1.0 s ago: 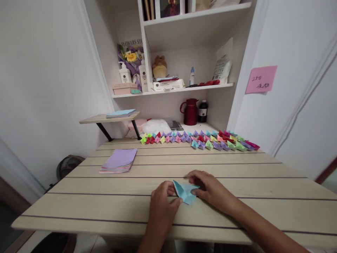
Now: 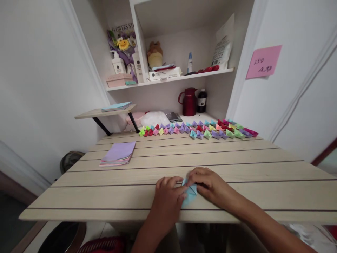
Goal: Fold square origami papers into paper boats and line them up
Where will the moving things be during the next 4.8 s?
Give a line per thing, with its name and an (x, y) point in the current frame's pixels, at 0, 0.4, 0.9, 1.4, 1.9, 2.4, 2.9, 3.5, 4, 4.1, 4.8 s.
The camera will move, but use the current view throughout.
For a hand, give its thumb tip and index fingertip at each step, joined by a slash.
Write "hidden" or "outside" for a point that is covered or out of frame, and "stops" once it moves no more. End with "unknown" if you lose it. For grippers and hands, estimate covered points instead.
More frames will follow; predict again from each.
light blue origami paper: (190, 191) (189, 198) (188, 193) (187, 192) (189, 189) (186, 186) (188, 193) (190, 189) (189, 188) (188, 186) (195, 188)
left hand: (185, 194)/(194, 188) (193, 236)/(192, 196) (185, 200)/(186, 191) (181, 195)/(186, 192) (186, 193)/(180, 179) (181, 178)/(179, 189) (177, 195)/(187, 180) (187, 187)/(186, 188) (184, 180)/(186, 175) (181, 178)/(186, 175) (186, 190)/(188, 192)
right hand: (199, 186)/(187, 189) (197, 186)/(190, 191) (196, 186)/(189, 188) (196, 187)/(189, 189) (201, 190)/(189, 186) (200, 190)/(193, 194) (199, 187)/(194, 193) (199, 187)/(195, 192) (202, 188)/(189, 190) (200, 187)/(189, 190) (210, 189)/(201, 187)

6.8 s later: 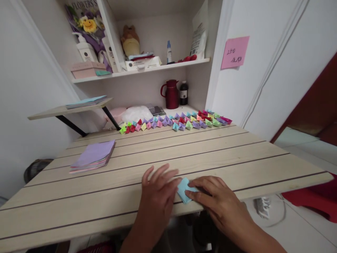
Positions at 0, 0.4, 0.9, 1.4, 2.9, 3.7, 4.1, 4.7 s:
left hand: (174, 188)/(184, 183) (184, 205)/(187, 190) (179, 209)/(185, 194) (185, 208)/(186, 194) (174, 192)/(177, 193) (175, 190)/(179, 190) (174, 186)/(176, 186) (174, 187)/(175, 183)
right hand: (202, 197)/(185, 195) (201, 197)/(192, 188) (197, 199)/(188, 189) (196, 190)/(190, 186) (190, 182)/(188, 187) (187, 184)/(188, 189) (186, 182)/(191, 188) (192, 188)/(182, 187)

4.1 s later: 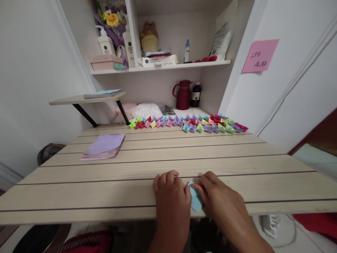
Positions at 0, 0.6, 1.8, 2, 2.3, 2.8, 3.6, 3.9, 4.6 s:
light blue origami paper: (195, 198) (195, 199) (193, 211) (196, 220) (191, 204) (188, 204) (188, 204) (188, 207) (186, 202)
left hand: (182, 186)/(184, 187) (182, 187)/(183, 183) (185, 219)/(191, 205) (186, 225)/(193, 216) (184, 212)/(188, 219) (187, 230)/(198, 223) (184, 215)/(186, 200) (183, 216)/(188, 203) (178, 204)/(177, 210)
right hand: (196, 184)/(200, 190) (203, 191)/(191, 188) (206, 210)/(194, 206) (206, 214)/(198, 215) (197, 206)/(201, 207) (185, 197)/(186, 202) (198, 209)/(185, 195) (196, 214)/(190, 205) (199, 205)/(200, 212)

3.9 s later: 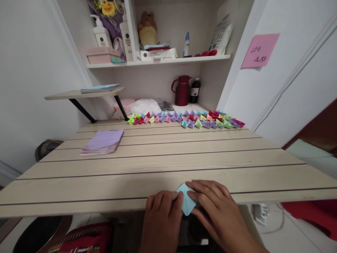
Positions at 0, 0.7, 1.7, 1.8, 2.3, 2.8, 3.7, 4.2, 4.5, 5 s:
light blue origami paper: (186, 198) (184, 194) (183, 193) (185, 192) (184, 192) (184, 199) (177, 199) (180, 210) (187, 209) (183, 207)
left hand: (181, 206)/(186, 194) (176, 196)/(175, 201) (158, 192)/(163, 180) (175, 207)/(182, 192) (172, 210)/(182, 192) (168, 213)/(173, 194) (182, 198)/(180, 206) (183, 210)/(189, 213) (180, 193)/(179, 217) (179, 189)/(176, 211)
right hand: (194, 204)/(188, 196) (196, 196)/(197, 203) (199, 200)/(187, 193) (199, 201)/(187, 193) (202, 212)/(186, 196) (196, 208)/(188, 204) (192, 209)/(186, 199) (193, 206)/(193, 216) (188, 193)/(193, 205) (183, 192)/(188, 205)

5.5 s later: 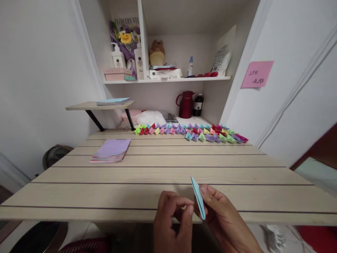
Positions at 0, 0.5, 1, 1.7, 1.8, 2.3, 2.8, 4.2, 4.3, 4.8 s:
light blue origami paper: (199, 198) (196, 197) (188, 197) (192, 211) (191, 210) (195, 208) (191, 200) (189, 206) stops
left hand: (189, 205)/(194, 209) (189, 207)/(198, 205) (190, 206)/(191, 206) (189, 201)/(202, 198) (189, 201)/(201, 202) (190, 204)/(198, 203) (187, 192)/(195, 196) (191, 205)/(188, 218) (189, 203)/(190, 218) (187, 200)/(191, 220)
right hand: (200, 188)/(204, 205) (199, 187)/(202, 204) (193, 197)/(194, 206) (202, 192)/(191, 186) (205, 195)/(193, 186) (206, 199)/(198, 186) (201, 219)/(198, 188) (190, 202)/(195, 220) (193, 199)/(197, 220) (192, 200)/(196, 221)

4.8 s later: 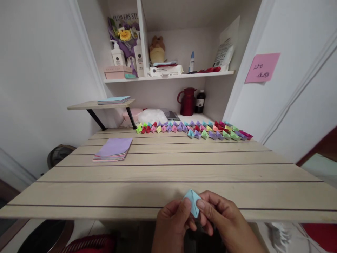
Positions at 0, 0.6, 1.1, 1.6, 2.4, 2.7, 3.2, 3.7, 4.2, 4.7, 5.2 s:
light blue origami paper: (193, 202) (189, 193) (176, 146) (178, 147) (176, 151) (174, 149) (177, 152) (178, 153) (177, 154) (180, 154) (180, 147)
left hand: (191, 198)/(195, 218) (191, 193)/(183, 207) (177, 147)/(176, 155) (177, 149)/(173, 149) (174, 152)/(173, 155) (171, 150)/(171, 153) (174, 153)/(173, 156) (175, 154)/(175, 157) (175, 155)/(175, 158) (175, 160)/(176, 157) (174, 157)/(174, 152)
right hand: (196, 198)/(201, 219) (192, 183)/(201, 207) (178, 141)/(183, 154) (180, 143)/(183, 152) (180, 148)/(179, 151) (181, 148)/(180, 141) (179, 152)/(177, 142) (179, 153)/(177, 146) (180, 154)/(178, 152) (185, 157)/(183, 154) (183, 151)/(184, 150)

